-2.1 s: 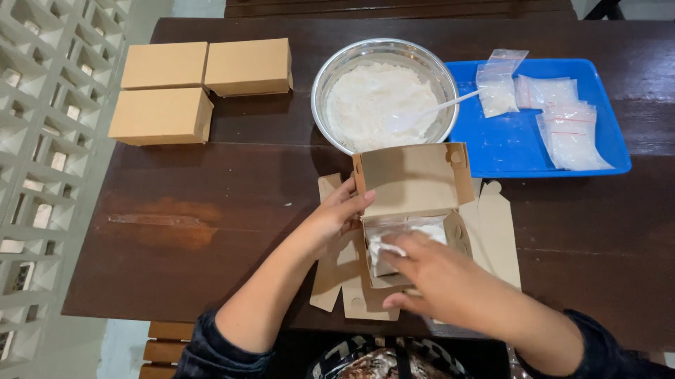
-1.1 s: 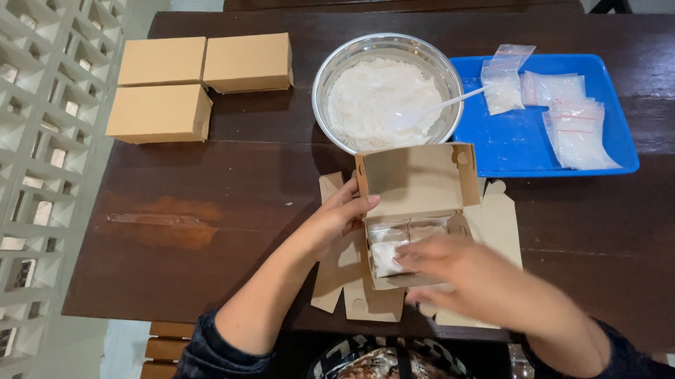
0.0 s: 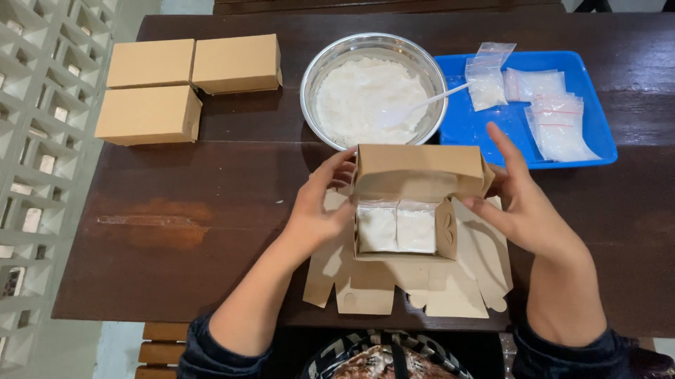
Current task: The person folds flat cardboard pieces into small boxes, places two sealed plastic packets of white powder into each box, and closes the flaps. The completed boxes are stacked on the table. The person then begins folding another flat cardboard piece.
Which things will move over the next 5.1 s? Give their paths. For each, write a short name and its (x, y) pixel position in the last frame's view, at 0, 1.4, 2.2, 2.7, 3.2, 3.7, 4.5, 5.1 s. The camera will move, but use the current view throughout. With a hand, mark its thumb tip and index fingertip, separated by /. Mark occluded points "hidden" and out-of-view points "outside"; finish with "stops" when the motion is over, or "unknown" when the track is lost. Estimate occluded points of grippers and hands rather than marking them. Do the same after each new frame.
brown cardboard box: (411, 203) (414, 228) (406, 231) (404, 233) (403, 233) (403, 232) stops
left hand: (355, 197)/(354, 151) (351, 260)/(362, 229) (354, 271)/(359, 242) (353, 274)/(357, 246) (353, 274)/(356, 250) (351, 265)/(352, 243) (349, 264)/(356, 246) (351, 261)/(352, 249)
right hand: (469, 202)/(491, 125) (465, 250)/(469, 227) (451, 263)/(453, 237) (451, 264)/(451, 240) (452, 261)/(450, 240) (454, 259)/(450, 240) (461, 258)/(450, 238) (449, 255)/(445, 234)

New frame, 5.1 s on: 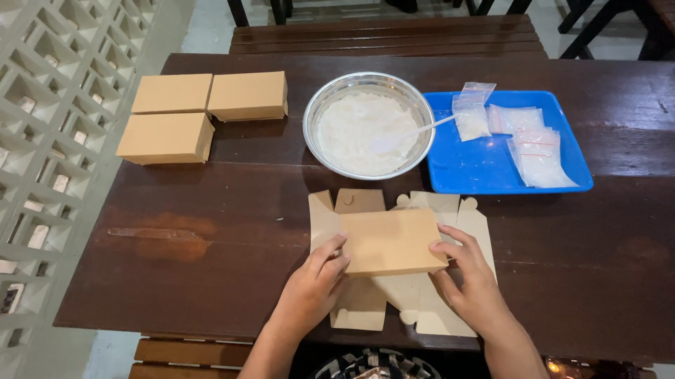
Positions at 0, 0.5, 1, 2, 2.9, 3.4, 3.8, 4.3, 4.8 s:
brown cardboard box: (390, 242) (391, 242) (398, 242) (389, 237) (384, 226) (379, 220) (353, 200) (234, 154) (246, 156)
left hand: (344, 273)/(344, 260) (372, 298)/(355, 256) (406, 303)/(401, 229) (400, 269)/(400, 221) (354, 263)/(347, 191) (333, 222)/(328, 165) (303, 199)/(301, 157) (184, 159)/(190, 150) (204, 160)/(209, 170)
right hand: (436, 269)/(431, 249) (436, 273)/(429, 249) (426, 277)/(426, 249) (395, 275)/(390, 207) (416, 267)/(402, 196) (408, 263)/(415, 204) (403, 254)/(423, 196) (408, 235)/(412, 194) (411, 229)/(410, 195)

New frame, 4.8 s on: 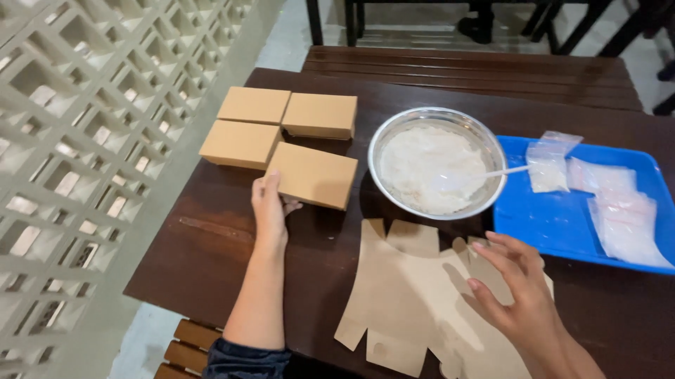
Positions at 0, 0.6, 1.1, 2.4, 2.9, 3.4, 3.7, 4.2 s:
brown cardboard box: (312, 176) (311, 173) (311, 171) (312, 154) stops
left hand: (275, 174)/(276, 183) (284, 168)/(268, 164) (323, 202)/(319, 176) (324, 178)/(319, 156) (324, 177)/(319, 157) (333, 183)/(320, 163) (421, 270)/(421, 237) (425, 288)/(428, 244)
right hand: (471, 282)/(475, 247) (470, 281)/(470, 244) (468, 278)/(463, 248) (468, 282)/(463, 253) (469, 280)/(464, 254) (546, 247)/(547, 225) (513, 266)/(513, 258) (518, 246)/(518, 239)

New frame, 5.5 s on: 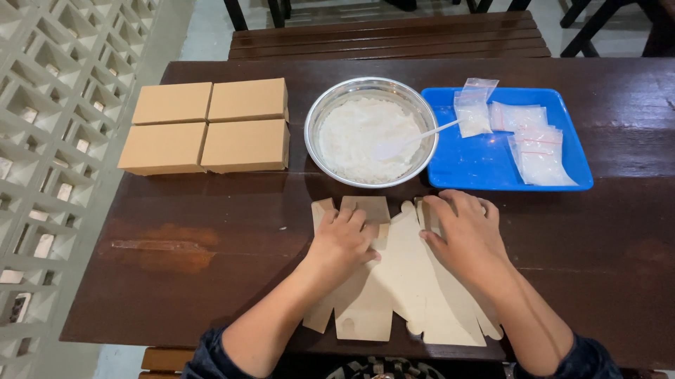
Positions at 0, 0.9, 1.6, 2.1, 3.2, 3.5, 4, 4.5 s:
flat die-cut cardboard sheet: (401, 268) (395, 272) (380, 280) stops
left hand: (372, 255)/(365, 233) (352, 228)/(347, 216) (384, 245)/(397, 240) (385, 231)/(401, 210) (415, 263)/(409, 259) (416, 263)/(410, 251) stops
right hand: (427, 233)/(427, 201) (439, 234)/(430, 231) (452, 219)/(444, 211) (445, 221)/(442, 207) (447, 223)/(475, 235) (434, 227)/(460, 236) (448, 221)/(483, 235) (448, 221)/(479, 238)

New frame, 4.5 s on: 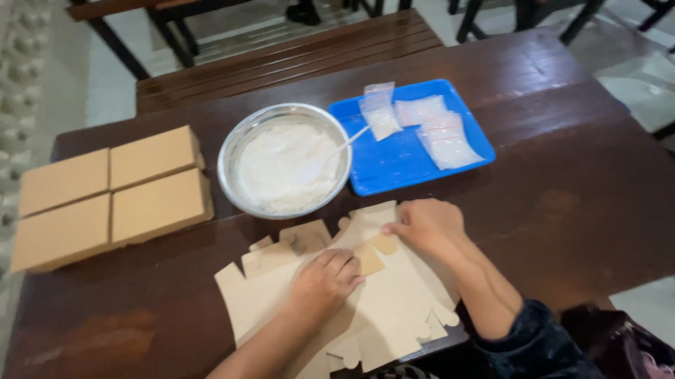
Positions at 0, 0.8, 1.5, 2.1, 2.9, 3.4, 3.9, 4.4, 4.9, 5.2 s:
left hand: (365, 277)/(357, 263) (365, 275)/(357, 258) (337, 279)/(349, 260) (356, 280)/(356, 262) (346, 263)/(345, 259) (344, 265)/(335, 235) (336, 277)/(339, 272) (341, 278)/(340, 274) (320, 273)/(303, 232) (324, 297)/(304, 266)
right hand: (380, 226)/(412, 233) (370, 235)/(395, 240) (371, 241)/(373, 238) (371, 235)/(384, 238) (376, 238)/(386, 237) (345, 248)/(360, 242) (343, 245)/(364, 239) (317, 248)/(342, 246) (343, 255)/(339, 243) (345, 249)/(309, 248)

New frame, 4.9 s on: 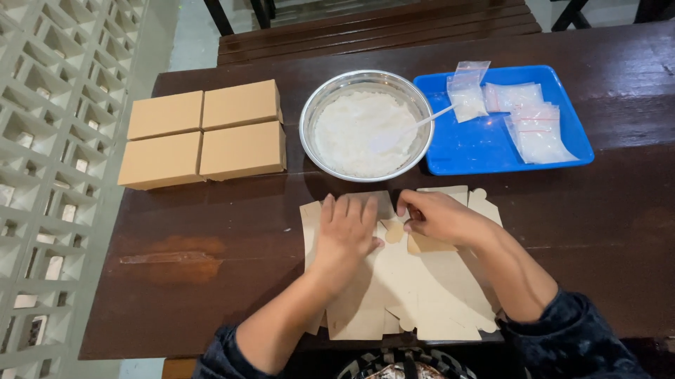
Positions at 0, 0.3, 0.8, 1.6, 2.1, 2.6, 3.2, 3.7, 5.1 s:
left hand: (379, 243)/(370, 199) (379, 266)/(366, 232) (378, 269)/(358, 243) (337, 251)/(309, 202) (336, 253)/(322, 240) (336, 257)/(334, 238) (352, 259)/(318, 227) (350, 261)/(303, 231) (415, 279)/(379, 225)
right hand: (408, 229)/(405, 217) (411, 224)/(375, 216) (394, 230)/(353, 223) (395, 235)/(372, 224) (386, 241)/(373, 233) (367, 242)/(342, 229) (387, 245)/(368, 235) (412, 260)/(385, 242) (414, 284)/(410, 244)

